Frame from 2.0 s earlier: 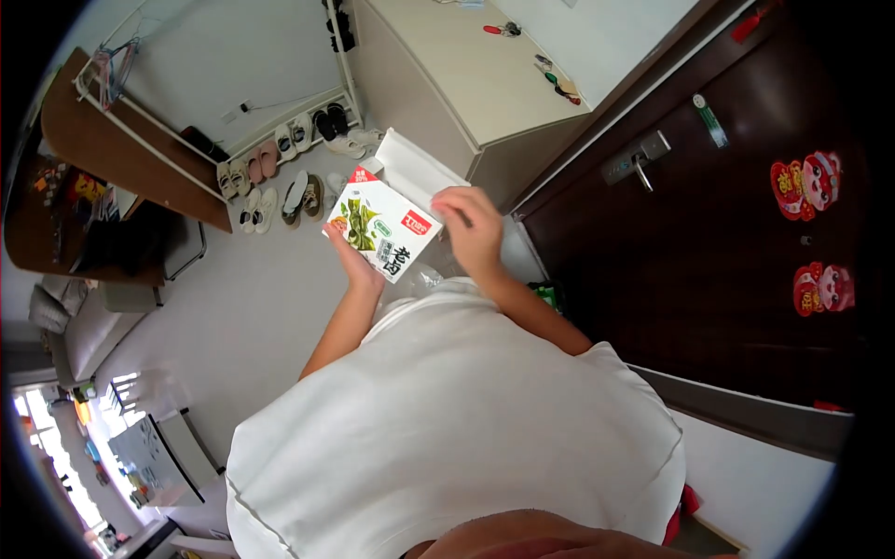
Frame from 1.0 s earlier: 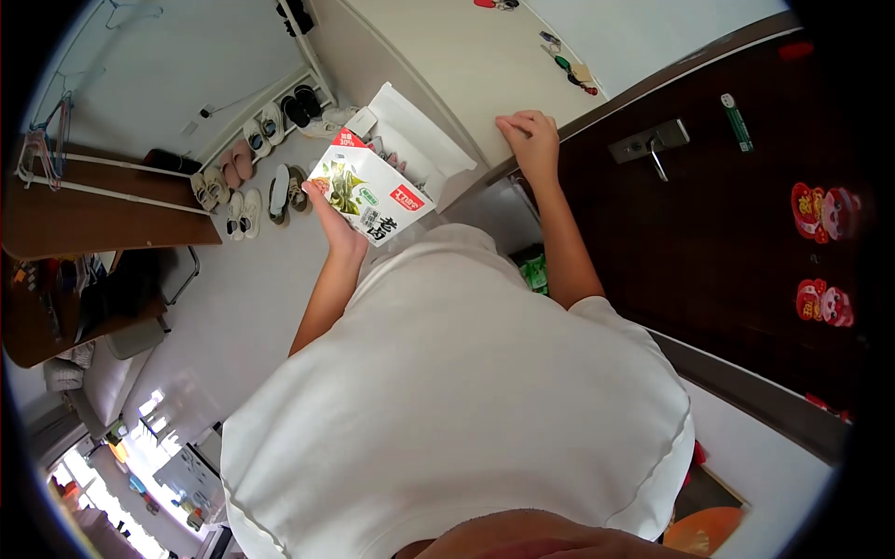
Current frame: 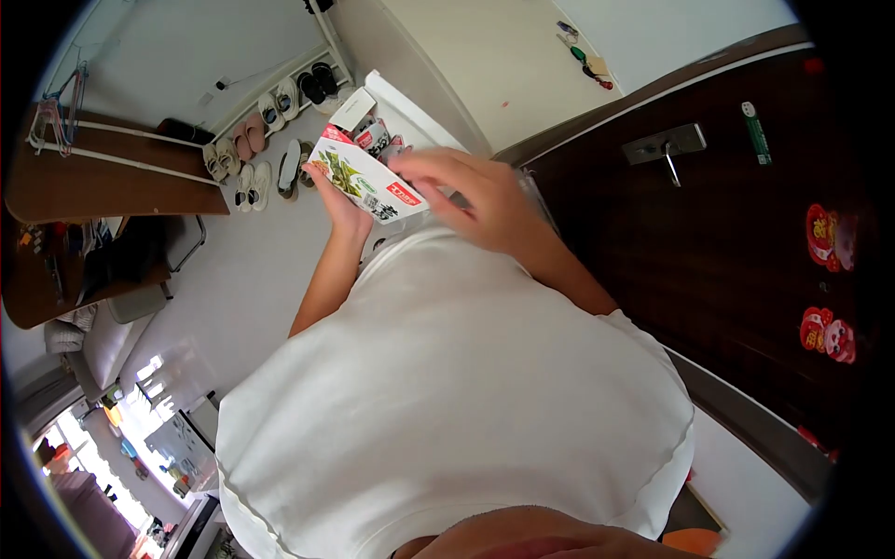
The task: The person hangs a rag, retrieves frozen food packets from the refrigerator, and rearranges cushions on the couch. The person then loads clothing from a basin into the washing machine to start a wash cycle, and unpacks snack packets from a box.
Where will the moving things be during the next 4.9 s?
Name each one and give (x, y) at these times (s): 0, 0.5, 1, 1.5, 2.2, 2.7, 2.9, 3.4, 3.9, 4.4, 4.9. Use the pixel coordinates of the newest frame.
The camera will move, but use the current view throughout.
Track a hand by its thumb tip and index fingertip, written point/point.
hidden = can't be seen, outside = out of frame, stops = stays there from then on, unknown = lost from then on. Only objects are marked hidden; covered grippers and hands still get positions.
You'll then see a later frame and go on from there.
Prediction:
white cardboard snack box: (372, 165) (377, 189) (377, 184) (368, 179) (327, 139) (328, 117) (324, 109) (323, 97) (344, 120) stops
left hand: (304, 167)/(338, 135) (298, 164)/(349, 140) (298, 160)/(354, 139) (292, 156)/(353, 133) (260, 158)/(298, 124) (265, 148)/(302, 118) (261, 143)/(297, 111) (261, 130)/(298, 97) (260, 124)/(307, 98) (267, 119)/(307, 94) (277, 112)/(321, 91)
right hand: (437, 182)/(417, 163) (366, 152)/(339, 132) (344, 130)/(342, 117) (344, 134)/(332, 118) (387, 188)/(380, 177) (383, 164)/(379, 163) (384, 151)/(377, 145) (392, 129)/(386, 107) (366, 138)/(358, 132) (359, 112)/(354, 105) (372, 125)/(341, 96)

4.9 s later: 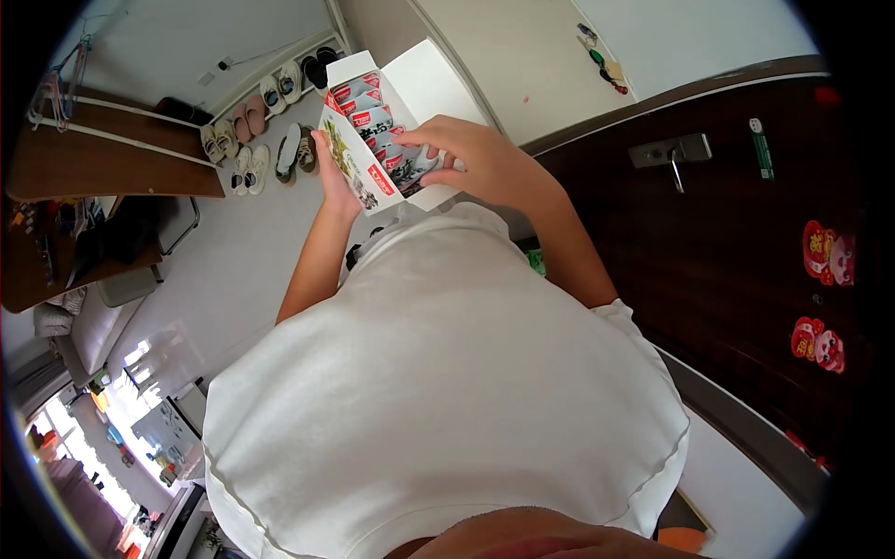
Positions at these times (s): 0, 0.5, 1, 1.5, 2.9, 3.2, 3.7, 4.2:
white cardboard snack box: (385, 140) (383, 140) (382, 145) (367, 135) (401, 44) (411, 22) (420, 6) (417, 4)
bunch of snack packets: hidden hidden (400, 175) (361, 161) (542, 16) (559, 11) outside outside
left hand: (311, 131)/(360, 109) (306, 126)/(356, 107) (304, 126)/(357, 114) (299, 120)/(344, 107) (350, 30)/(379, 28) (367, 3)/(398, 5) outside outside
right hand: (432, 182)/(402, 145) (424, 177)/(392, 146) (408, 198)/(388, 168) (398, 161)/(383, 162) (570, 35)/(570, 40) (572, 29)/(583, 35) outside outside

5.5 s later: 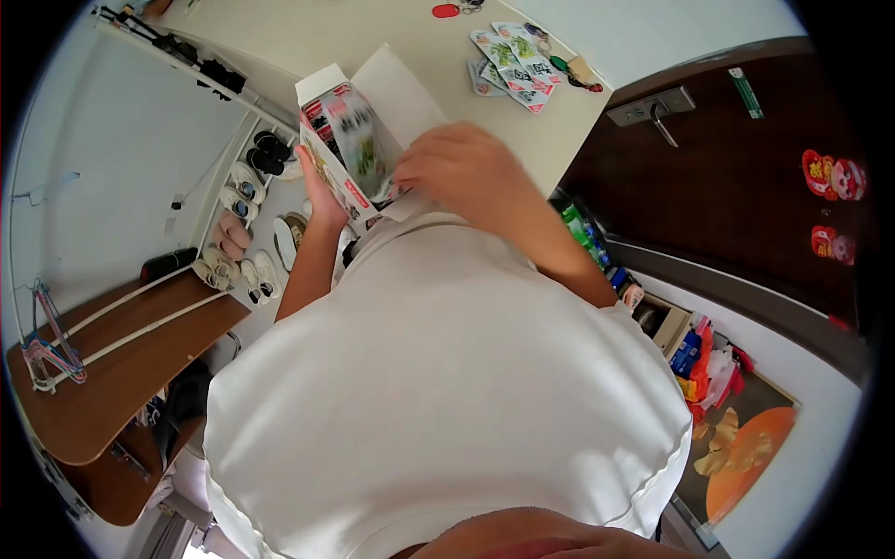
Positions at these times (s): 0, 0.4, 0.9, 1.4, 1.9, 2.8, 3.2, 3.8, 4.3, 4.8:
white cardboard snack box: (357, 147) (330, 144) (325, 152) (321, 159) (327, 162) (315, 156) (310, 155) (301, 151) (301, 160) (313, 168)
small bunch of snack packets: (366, 147) (494, 45) (438, 50) (396, 50) stops
left hand: (296, 145)/(332, 123) (269, 155)/(304, 130) (268, 154)/(308, 129) (267, 140)/(310, 118) (267, 128)/(311, 111) (262, 122)/(308, 108) (259, 122)/(304, 108) (255, 121)/(294, 103) (250, 121)/(293, 103) (261, 122)/(303, 112)
right hand: (420, 187)/(416, 183) (539, 45)/(529, 43) (459, 66)/(467, 53) (404, 96)/(383, 76) (316, 179)/(289, 147) (301, 192)/(276, 117) (294, 192)/(275, 121) (285, 195)/(274, 156) (281, 207)/(278, 181) (294, 163)/(289, 146)

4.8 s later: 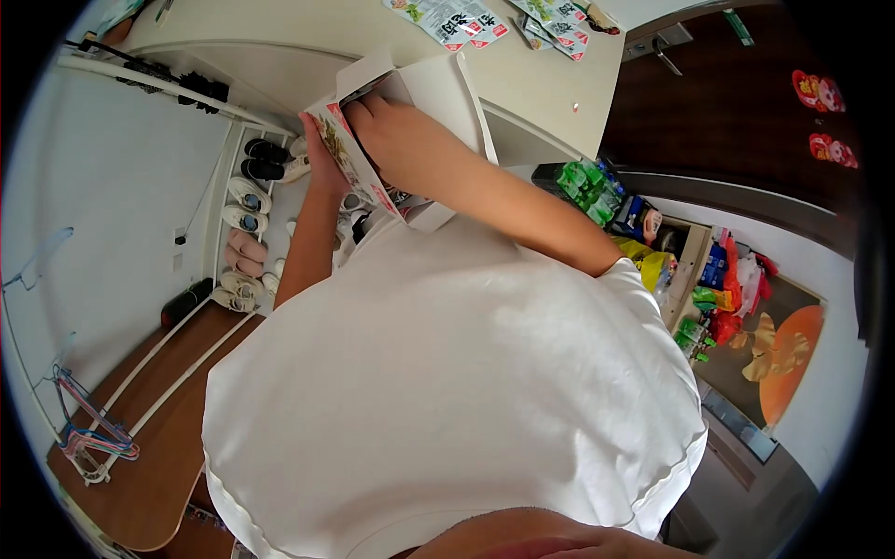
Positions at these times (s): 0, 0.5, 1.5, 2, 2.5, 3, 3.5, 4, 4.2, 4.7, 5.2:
white cardboard snack box: (375, 151) (383, 140) (400, 120) (409, 119) (405, 139) (413, 134) (469, 159) (606, 233) (631, 255) (677, 280) (708, 276)
left hand: (299, 111)/(346, 92) (312, 107)/(357, 91) (330, 112)/(365, 96) (334, 108)/(371, 91) (333, 105)/(374, 98) (342, 106)/(383, 95) (385, 122)/(442, 113) (553, 192)/(577, 182) (601, 217)/(612, 208) (678, 240)/(673, 245) (713, 244)/(704, 253)
right hand: (373, 146)/(361, 129) (397, 135)/(389, 124) outside (534, 29)/(534, 5) (453, 79)/(423, 29) (452, 113)/(436, 71) (519, 183)/(520, 178) (652, 263)/(666, 233) (662, 286)/(674, 264) (688, 312)/(692, 297) (711, 303)/(716, 296)

